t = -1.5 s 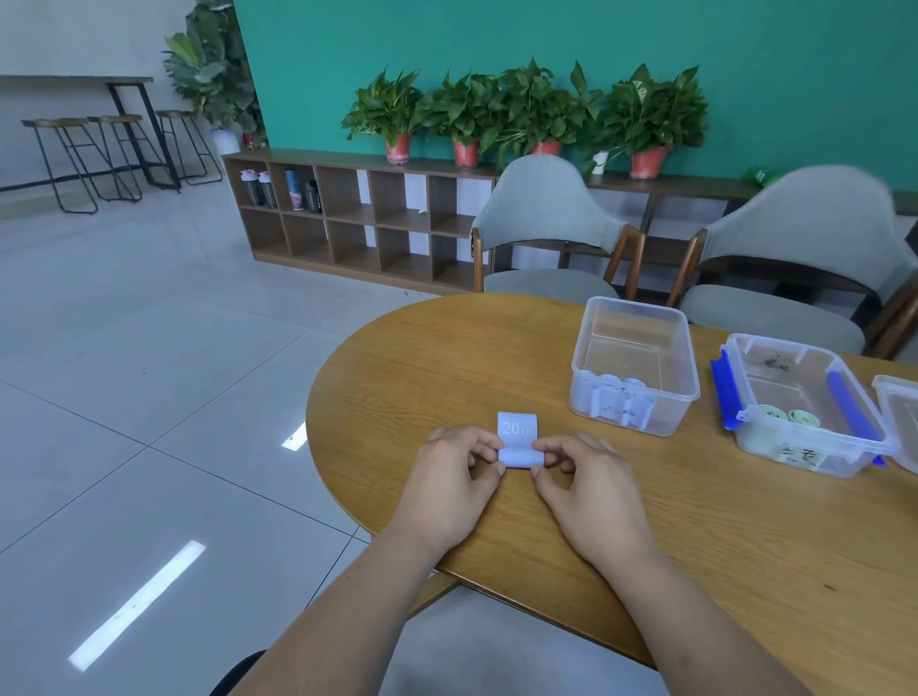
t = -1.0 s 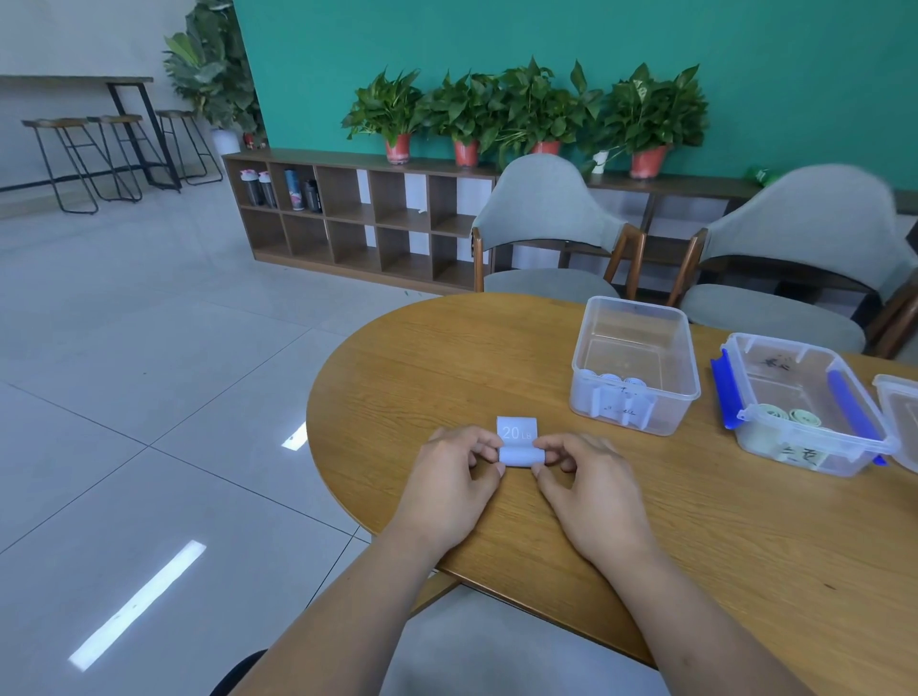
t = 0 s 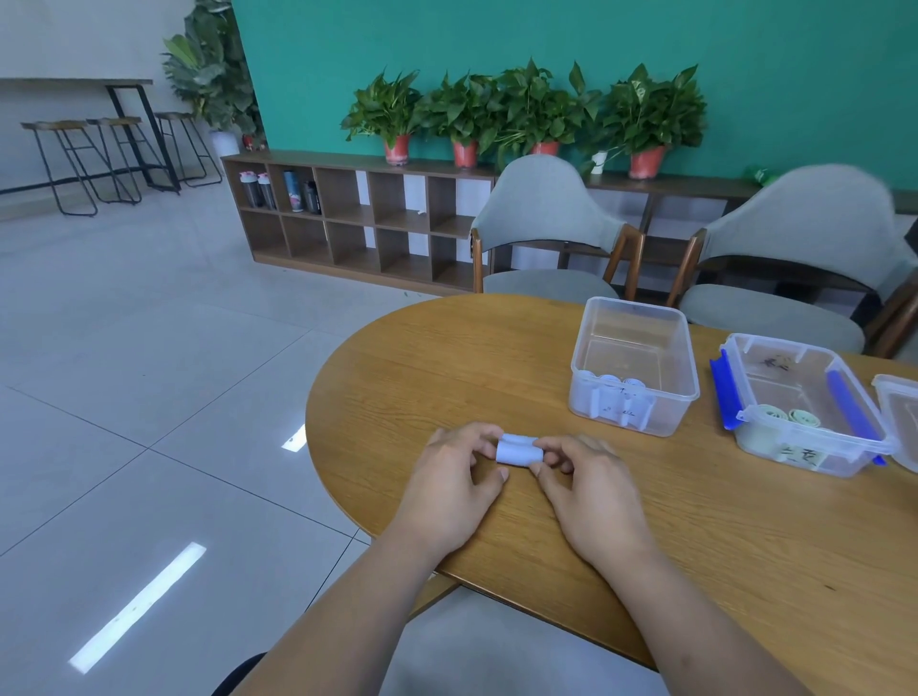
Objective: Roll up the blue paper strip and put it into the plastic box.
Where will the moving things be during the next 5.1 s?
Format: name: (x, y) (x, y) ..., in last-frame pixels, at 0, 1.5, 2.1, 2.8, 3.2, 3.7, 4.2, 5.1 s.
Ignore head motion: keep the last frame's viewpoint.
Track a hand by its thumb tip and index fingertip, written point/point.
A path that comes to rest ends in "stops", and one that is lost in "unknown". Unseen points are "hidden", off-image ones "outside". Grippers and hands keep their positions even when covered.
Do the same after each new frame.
blue paper strip: (519, 452) (526, 461) (526, 459) (556, 457) (628, 477) (708, 427) (712, 360) (671, 393)
left hand: (505, 469)/(505, 431) (511, 474)/(519, 447) (506, 472)/(520, 448) (552, 427)/(542, 445) (618, 434)/(593, 442) (707, 407)/(694, 419) (717, 324)/(697, 343) (643, 393)/(646, 380)
right hand: (535, 464)/(533, 446) (523, 465)/(531, 444) (522, 468)/(536, 460) (556, 471)/(560, 452) (643, 490)/(644, 449) (727, 439)/(715, 403) (742, 354)/(713, 326) (694, 389)/(667, 376)

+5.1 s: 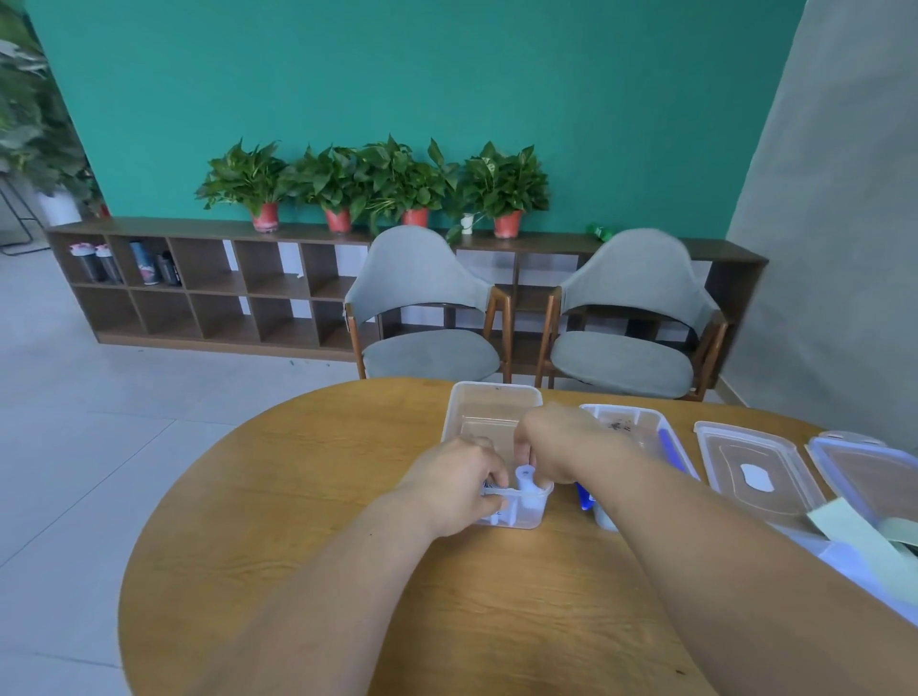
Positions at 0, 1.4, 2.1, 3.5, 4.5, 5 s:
blue paper strip: (858, 570) (858, 570) hidden (826, 589) (806, 567) (626, 517)
left hand: (503, 496)/(505, 479) (502, 500)/(504, 479) (493, 499)/(498, 460) outside/(840, 618) (834, 519)/(831, 519) (724, 433)/(715, 461)
right hand: (548, 481)/(525, 469) (532, 478)/(515, 472) (542, 452)/(518, 451) outside/(873, 599) (883, 491)/(874, 498) (779, 466)/(768, 427)

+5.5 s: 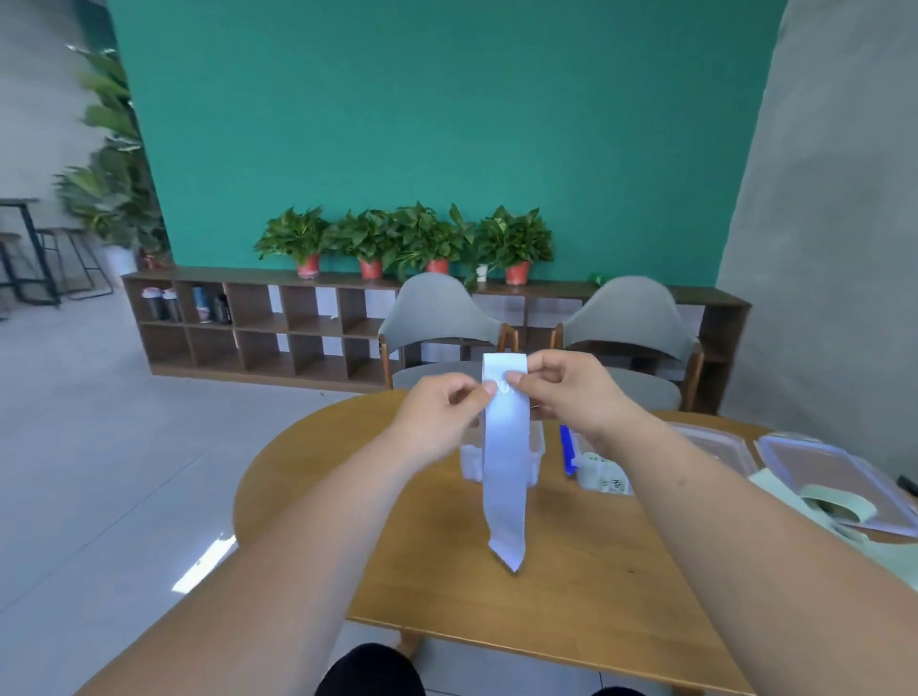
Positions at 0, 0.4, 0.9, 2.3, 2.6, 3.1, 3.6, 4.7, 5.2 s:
blue paper strip: (505, 462) (426, 465) (403, 514) (402, 506) (399, 505) (397, 491) stops
left hand: (492, 383)/(489, 408) (412, 406)/(422, 417) (388, 464)/(386, 464) (383, 504)/(384, 469) (403, 565)/(406, 543) (405, 548)/(404, 539) (396, 553)/(401, 541) (394, 545)/(397, 544) (394, 546)/(397, 543)
right hand: (510, 377)/(511, 380) (436, 409)/(434, 412) (412, 467)/(403, 458) (424, 502)/(415, 478) (426, 541)/(416, 529) (417, 558)/(416, 545) (421, 556)/(419, 548) (424, 548)/(424, 541) (422, 547)/(425, 545)

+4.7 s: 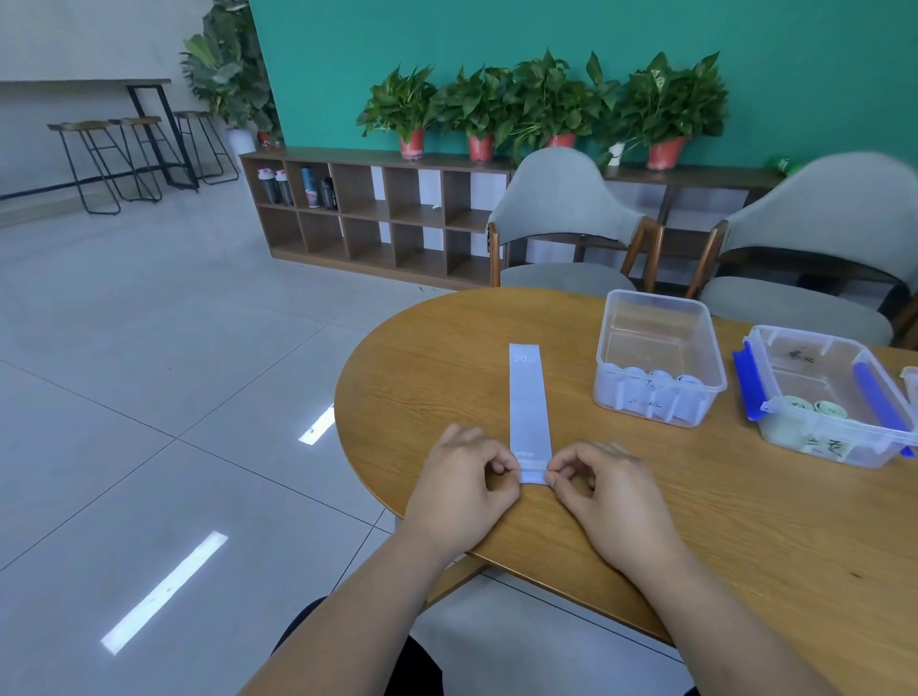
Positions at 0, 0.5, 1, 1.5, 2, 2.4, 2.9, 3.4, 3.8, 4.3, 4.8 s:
left hand: (515, 474)/(519, 473) (514, 474)/(518, 472) (516, 471)/(516, 463) (513, 472)/(517, 461) (516, 466)/(516, 459) (517, 464)/(517, 461) (518, 463)/(520, 457) (519, 463)/(518, 452) (516, 462)/(522, 451) stops

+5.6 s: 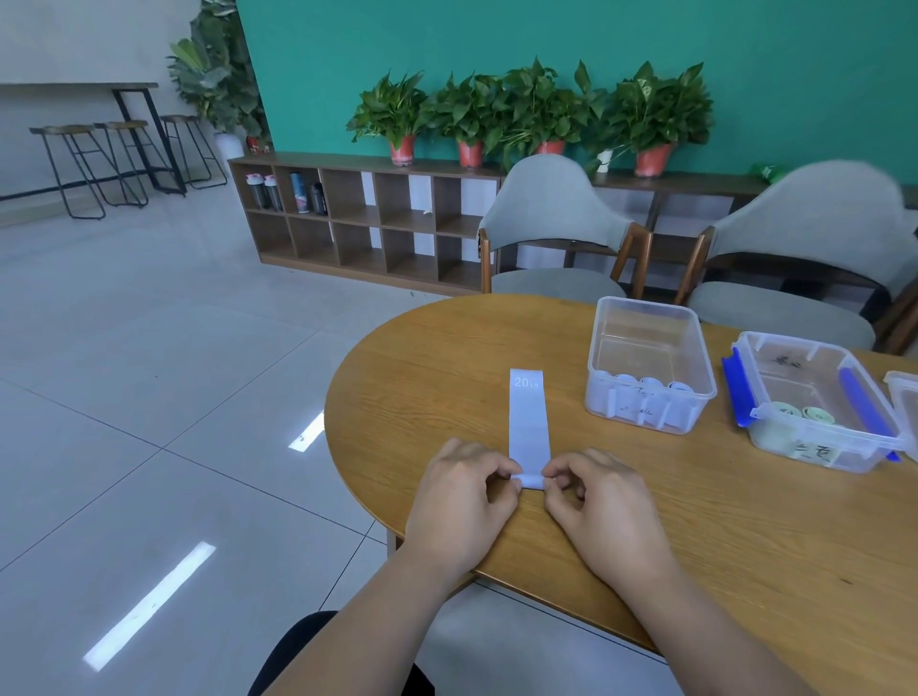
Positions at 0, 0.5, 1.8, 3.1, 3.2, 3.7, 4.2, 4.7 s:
left hand: (516, 479)/(518, 470) (514, 477)/(518, 466) (507, 474)/(517, 463) (506, 477)/(520, 454) (506, 477)/(521, 449) stops
right hand: (551, 490)/(548, 482) (550, 482)/(544, 472) (552, 485)/(550, 472) (556, 483)/(554, 468) (557, 481)/(555, 465) stops

